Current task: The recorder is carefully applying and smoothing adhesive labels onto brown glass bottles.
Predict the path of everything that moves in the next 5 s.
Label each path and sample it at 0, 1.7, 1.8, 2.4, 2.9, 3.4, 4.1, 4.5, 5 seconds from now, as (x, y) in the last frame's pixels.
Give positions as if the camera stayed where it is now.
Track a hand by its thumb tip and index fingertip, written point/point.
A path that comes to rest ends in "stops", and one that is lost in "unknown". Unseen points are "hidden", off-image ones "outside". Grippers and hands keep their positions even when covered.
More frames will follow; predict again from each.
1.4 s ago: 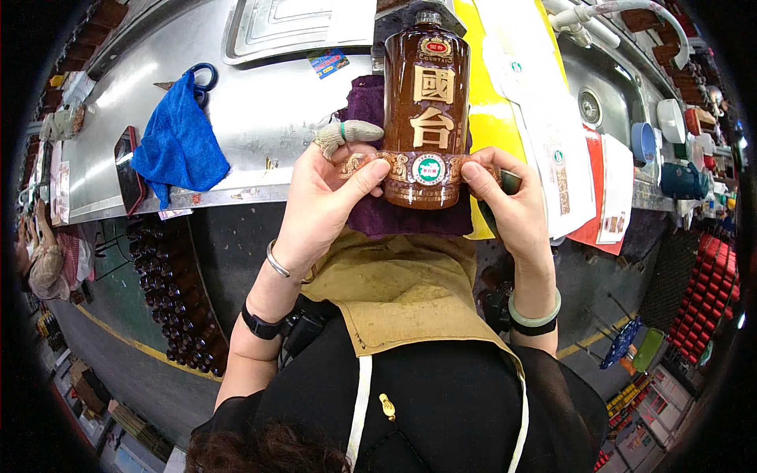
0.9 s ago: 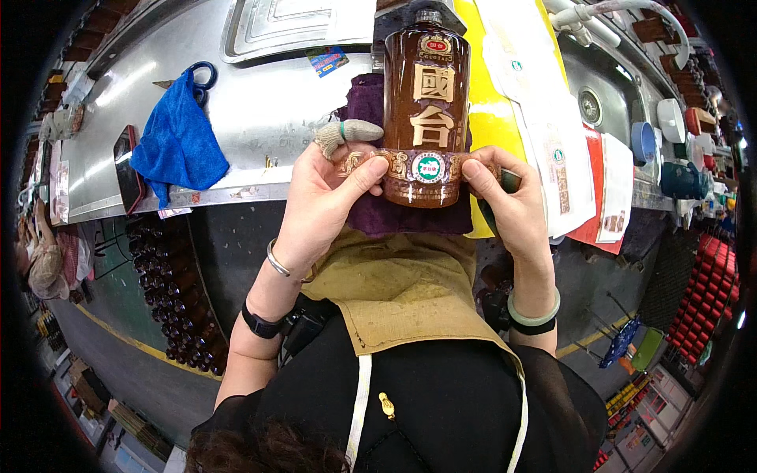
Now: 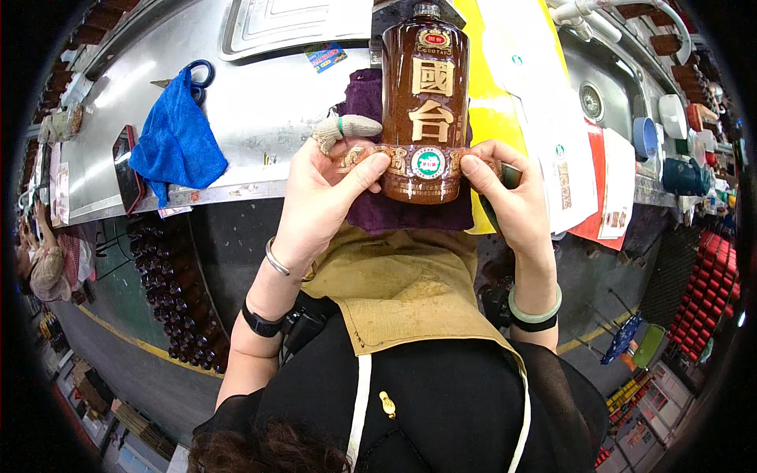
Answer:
dark green scraper card: (503, 184) (500, 172) (501, 173) (518, 189) (506, 172) (505, 172) (505, 172) (529, 168) (507, 173)
left hand: (382, 159)/(373, 128) (375, 168)/(364, 123) (373, 168)/(363, 124) (376, 158)/(368, 120) (379, 156)/(371, 118) (382, 160)/(372, 117) (386, 159)/(372, 119) (388, 161)/(370, 118) (359, 146)/(339, 108)
right hand: (460, 161)/(460, 169) (463, 167)/(475, 131) (462, 168)/(473, 131) (494, 148)/(477, 163) (460, 161)/(463, 164) (459, 162)/(461, 163) (457, 162)/(461, 164) (509, 139)/(524, 124) (513, 155)/(511, 135)

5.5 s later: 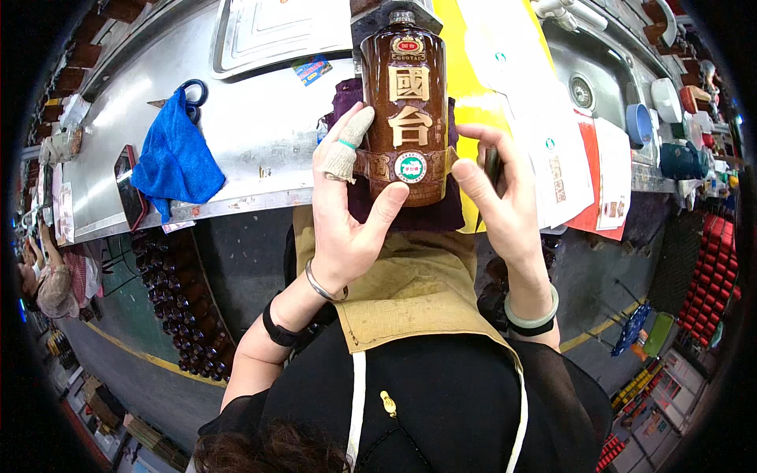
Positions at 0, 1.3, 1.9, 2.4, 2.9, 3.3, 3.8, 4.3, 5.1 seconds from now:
dark green scraper card: (490, 169) (476, 162) (470, 166) (475, 155) (498, 168) (498, 172) (509, 168) (494, 172) (472, 171)
left hand: (405, 188)/(363, 118) (394, 199)/(368, 134) (387, 198)/(390, 157) (399, 192)/(432, 158) (382, 196)/(392, 147) (381, 192)/(356, 138) (381, 197)/(389, 148) (398, 198)/(361, 131) (399, 165)/(362, 102)
right hand: (454, 166)/(463, 135) (430, 164)/(443, 131) (425, 164)/(430, 135) (482, 146)/(484, 115) (480, 166)/(486, 128) (433, 198)/(469, 125) (465, 166)/(482, 122) (454, 167)/(466, 129) (428, 168)/(450, 125)

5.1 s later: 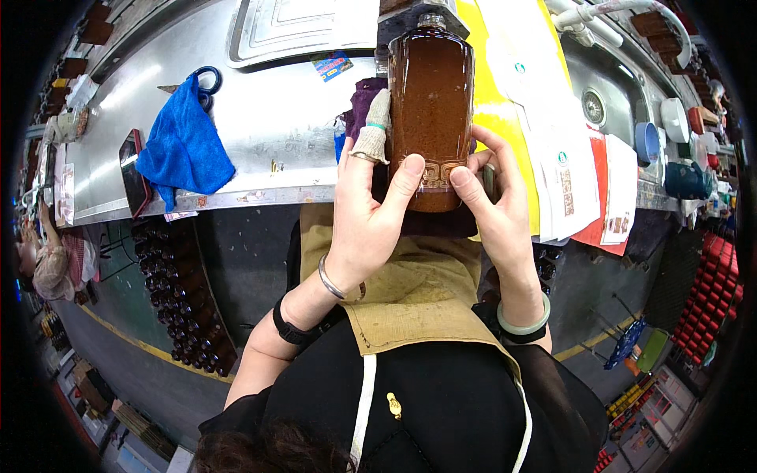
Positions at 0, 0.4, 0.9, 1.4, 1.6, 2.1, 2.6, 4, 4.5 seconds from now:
dark green scraper card: (488, 180) (490, 180) (488, 177) (488, 176) (487, 176) (471, 203) (492, 185) (390, 227) (539, 146)
left hand: (417, 169)/(384, 103) (424, 173)/(387, 101) (409, 166)/(388, 111) (392, 161)/(379, 106) (395, 167)/(378, 109) (391, 198)/(402, 158) (418, 206)/(405, 155) (406, 203)/(384, 141) (409, 203)/(409, 162)
right hand: (445, 175)/(468, 132) (445, 173)/(464, 132) (451, 167)/(462, 136) (450, 164)/(462, 135) (451, 166)/(461, 135) (478, 187)/(483, 167) (496, 173)/(503, 150) (426, 227)/(413, 211) (541, 148)/(565, 132)

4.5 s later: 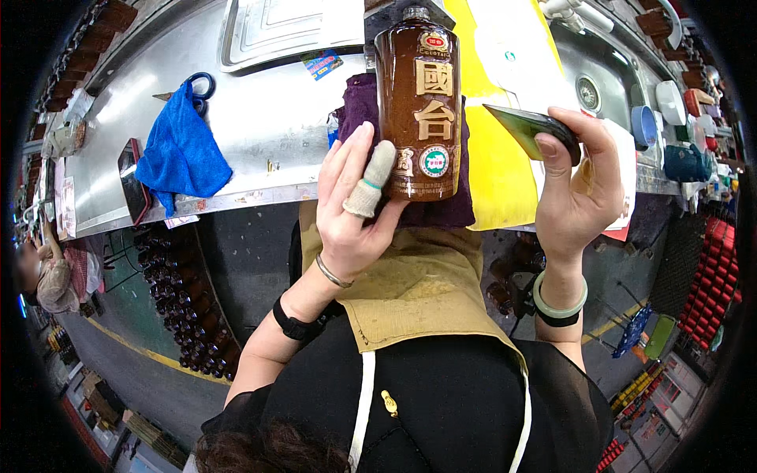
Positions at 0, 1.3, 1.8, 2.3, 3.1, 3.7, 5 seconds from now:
gold patterned label strip: (431, 161) (425, 158) (416, 156) (420, 156) (408, 157) (410, 159) (427, 156)
dark green scraper card: (529, 129) (490, 163) (490, 161) (489, 163) (483, 166) (504, 165) (464, 100)
left hand: (404, 195)/(401, 154) (400, 180)/(373, 106) (388, 167)/(367, 103) (386, 167)/(370, 104) (404, 156)/(372, 98) (441, 192)/(383, 107) (405, 184)/(372, 120)
right hand: (531, 131)/(554, 113) (443, 175)/(452, 127) (441, 177)/(447, 125) (443, 176)/(448, 126) (436, 179)/(442, 127) (472, 179)/(485, 122) (468, 146)/(456, 129)

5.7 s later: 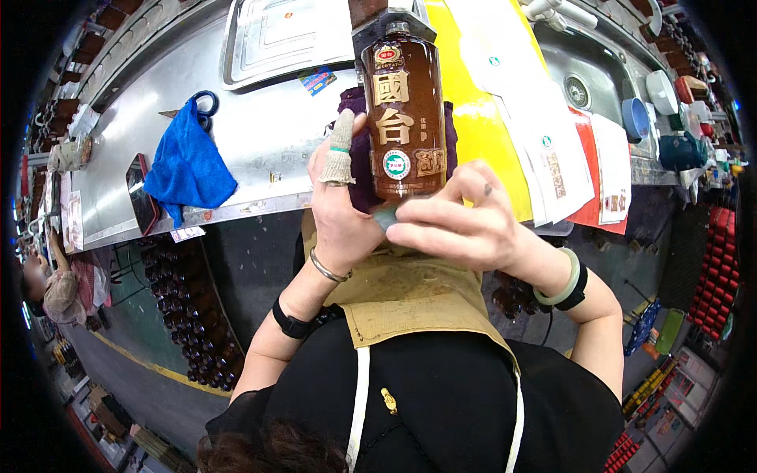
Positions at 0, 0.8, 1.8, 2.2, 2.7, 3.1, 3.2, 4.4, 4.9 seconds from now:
dark green scraper card: (388, 216) (416, 139) (487, 164) (467, 160) (471, 167) (466, 166) (465, 165) (466, 153) (438, 184)
left hand: (398, 187)/(356, 117) (397, 186)/(359, 116) (396, 183)/(354, 110) (402, 160)/(361, 100) (410, 165)/(363, 103) (405, 163)/(359, 103) (400, 161)/(357, 102) (402, 197)/(418, 153) (391, 190)/(365, 133)
right hand: (427, 204)/(408, 191) (441, 180)/(426, 166) (460, 160)/(470, 142) (421, 162)/(440, 154) (426, 164)/(442, 151) (416, 165)/(442, 155) (415, 165)/(441, 156) (473, 147)/(480, 121) (456, 208)/(441, 196)

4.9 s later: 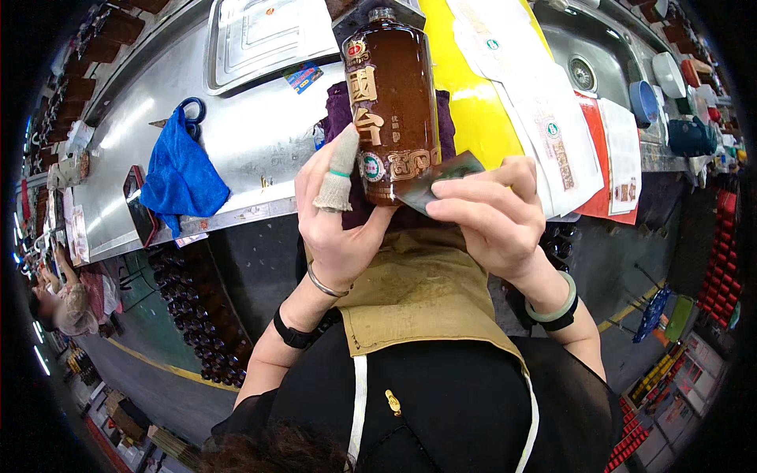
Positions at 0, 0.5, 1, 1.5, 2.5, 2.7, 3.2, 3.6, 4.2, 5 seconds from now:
dark green scraper card: (433, 184) (439, 148) (370, 192) (425, 31) (420, 141) (384, 212) (380, 265) (424, 218) (481, 147) (474, 170)
left hand: (386, 190)/(353, 133) (391, 186)/(362, 120) (400, 182)/(340, 113) (390, 188)/(343, 115) (380, 193)/(354, 123) (377, 194)/(357, 126) (375, 190)/(353, 121) (367, 191)/(372, 151) (392, 194)/(425, 170) (371, 195)/(375, 158)
right hand: (454, 210)/(437, 198) (449, 207)/(428, 182) (398, 180)/(391, 154) (433, 62)/(423, 48) (434, 202)/(410, 184) (433, 223)/(408, 204) (430, 248)/(404, 238) (438, 229)/(443, 204) (493, 136)/(499, 113) (481, 150)/(491, 137)

